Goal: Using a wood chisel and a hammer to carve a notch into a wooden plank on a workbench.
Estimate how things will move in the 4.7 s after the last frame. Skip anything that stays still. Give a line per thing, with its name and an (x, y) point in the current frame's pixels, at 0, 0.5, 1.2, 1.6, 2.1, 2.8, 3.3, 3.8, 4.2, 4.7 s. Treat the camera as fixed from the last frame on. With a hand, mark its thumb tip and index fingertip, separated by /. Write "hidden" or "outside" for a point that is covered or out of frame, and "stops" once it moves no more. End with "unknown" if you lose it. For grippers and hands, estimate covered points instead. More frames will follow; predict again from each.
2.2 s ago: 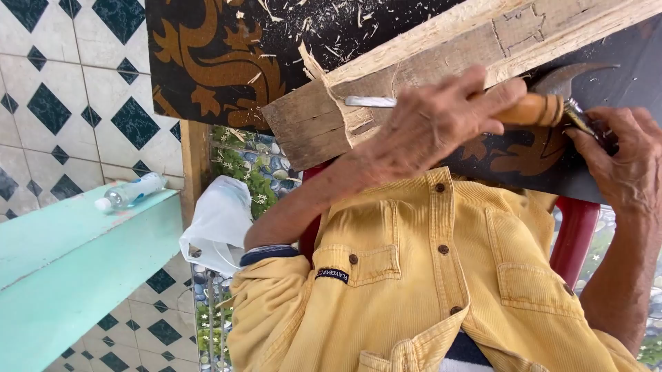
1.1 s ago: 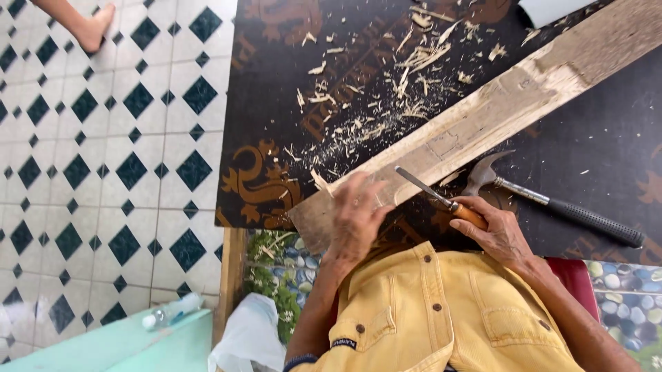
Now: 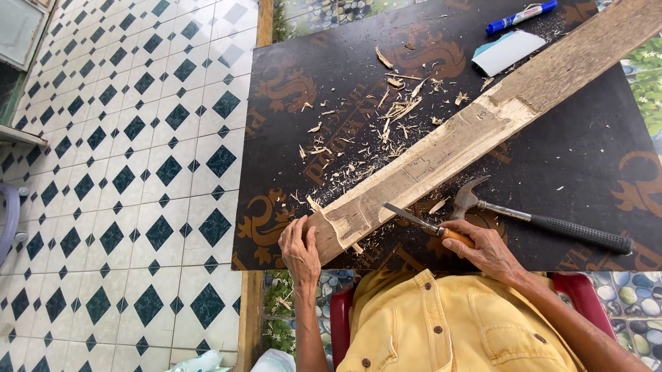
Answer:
wood chisel with orange handle: (439, 230) (439, 230) (439, 231) (440, 232) (426, 208) (394, 152) (400, 156) (392, 177) (385, 182) (384, 179)
long carved wooden plank: (422, 168) (416, 165) (417, 165) (417, 166) (410, 166) (441, 151) (433, 157) (425, 154) (406, 155) (403, 154)
left hand: (312, 227)/(306, 217) (300, 222)/(299, 214) (301, 223)/(299, 215) (298, 224)/(297, 216) (293, 224)/(293, 217) stops
right hand: (444, 240)/(441, 225) (444, 240)/(442, 223) (444, 244)/(442, 224) (446, 242)/(443, 226) (435, 218)/(434, 202) (402, 158)/(401, 149) (405, 162)/(404, 150) (400, 184)/(394, 165) (398, 185)/(383, 170) (394, 181)/(382, 170)

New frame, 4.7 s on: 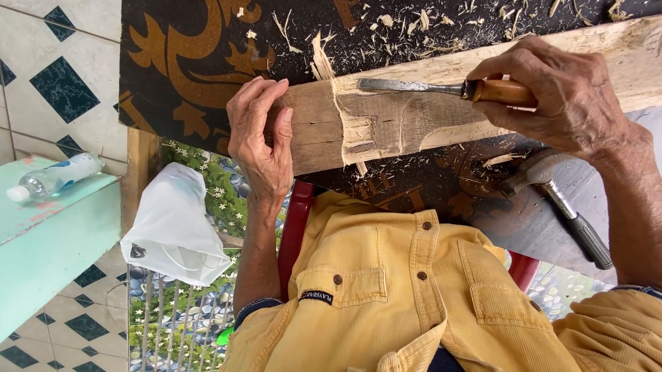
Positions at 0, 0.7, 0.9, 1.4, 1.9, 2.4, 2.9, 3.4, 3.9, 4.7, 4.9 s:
wood chisel with orange handle: (468, 90) (444, 98) (453, 100) (445, 111) (439, 119) (449, 112) (459, 90) (448, 92) (460, 83) (436, 114) (431, 118)
long carved wooden plank: (553, 83) (530, 79) (533, 79) (526, 80) (522, 86) (531, 89) (523, 80) (519, 82) (519, 82) (529, 88) (533, 93)
right hand: (481, 103)/(478, 72) (449, 109)/(443, 91) (467, 115)/(458, 94) (457, 125)/(449, 108) (445, 127)/(439, 111) (456, 124)/(453, 98) (466, 97)/(459, 74) (456, 104)/(447, 79) (459, 93)/(452, 72) (434, 121)/(434, 100) (436, 129)/(433, 110)

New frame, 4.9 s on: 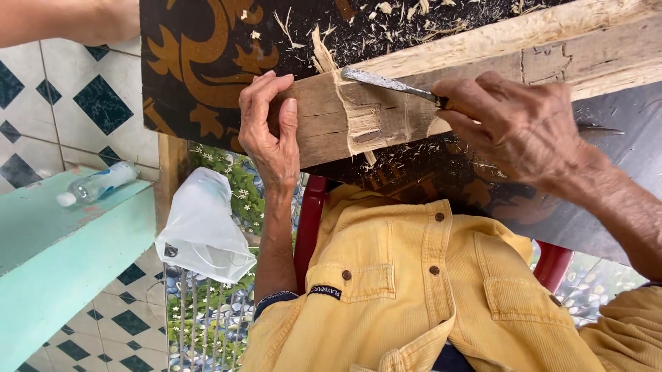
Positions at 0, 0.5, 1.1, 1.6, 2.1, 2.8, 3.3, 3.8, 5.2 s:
wood chisel with orange handle: (441, 100) (436, 97) (450, 74) (434, 105) (440, 90) (438, 46) (439, 104) (454, 84) (468, 60)
long carved wooden plank: (544, 62) (545, 60) (531, 61) (553, 77) (558, 82) (546, 87) (551, 78) (541, 81) (555, 73)
left hand: (287, 99)/(290, 82) (286, 100)/(290, 82) (287, 105)/(290, 87) (289, 102)/(291, 85) (288, 104)/(290, 85) (290, 103)/(292, 86) (287, 105)/(291, 87) (288, 106)/(291, 86) (458, 70)/(478, 41)
right hand: (446, 111)/(442, 92) (435, 102)/(434, 87) (455, 85)/(444, 62) (436, 115)/(436, 96) (439, 102)/(442, 81) (449, 82)/(441, 65) (434, 112)/(440, 91) (455, 94)/(452, 72) (496, 79)/(501, 41)

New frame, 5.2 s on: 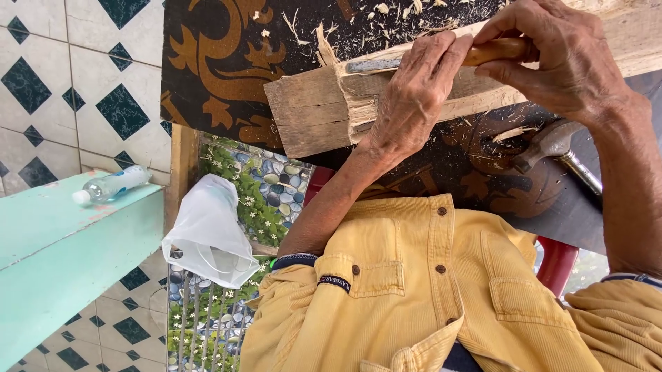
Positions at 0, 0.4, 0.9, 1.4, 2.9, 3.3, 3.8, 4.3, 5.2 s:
wood chisel with orange handle: (455, 55) (444, 49) (448, 43) (439, 47) (444, 26) (449, 28) (439, 33) (444, 35) (438, 36)
claw hammer with black grip: (588, 178) (588, 178) (588, 178) (588, 178) (615, 122) (594, 123) (577, 108) stops
left hand: (448, 68)/(463, 37) (451, 63)/(458, 29) (453, 50)/(465, 18) (461, 59)/(463, 24) (468, 33)/outside (471, 37)/(469, 1) (459, 37)/(464, 13) (466, 37)/(464, 4) (457, 38)/(458, 12)

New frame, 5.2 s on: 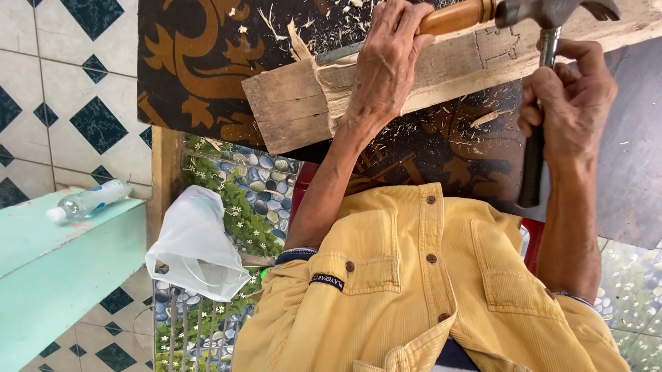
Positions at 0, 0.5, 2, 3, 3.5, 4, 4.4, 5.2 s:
wood chisel with orange handle: (412, 29) (409, 28) (401, 34) (290, 32) (274, 40) (274, 44) (285, 50) (284, 49)
claw hammer with black grip: (542, 88) (556, 80) (549, 108) (544, 121) stops
left hand: (429, 31)/(429, 5) (428, 33)/(418, 2) (426, 38)/(417, 7) (276, 28)/outside (230, 28)/outside (264, 28)/(187, 9) (281, 34)/(207, 16) (273, 32)/(198, 19)
right hand: (542, 64)/(551, 54) (558, 58)/(565, 50) (543, 88)/(551, 84) (535, 99)/(543, 92) (535, 101)/(542, 91) stops

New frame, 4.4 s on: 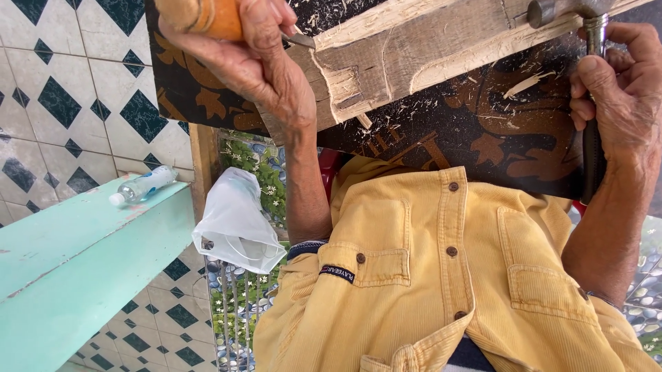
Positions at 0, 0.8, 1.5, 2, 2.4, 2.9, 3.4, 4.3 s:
wood chisel with orange handle: (264, 29) (264, 28) (224, 40) (263, 33) (222, 37) (241, 30) (285, 20) (252, 27)
left hand: (255, 12)/(177, 3) (247, 11)/(169, 8) (175, 32)/(133, 7) (245, 29)/(170, 24) (164, 37)/(159, 9) (221, 20)/(136, 13) (301, 16)/outside (234, 19)/(152, 4)

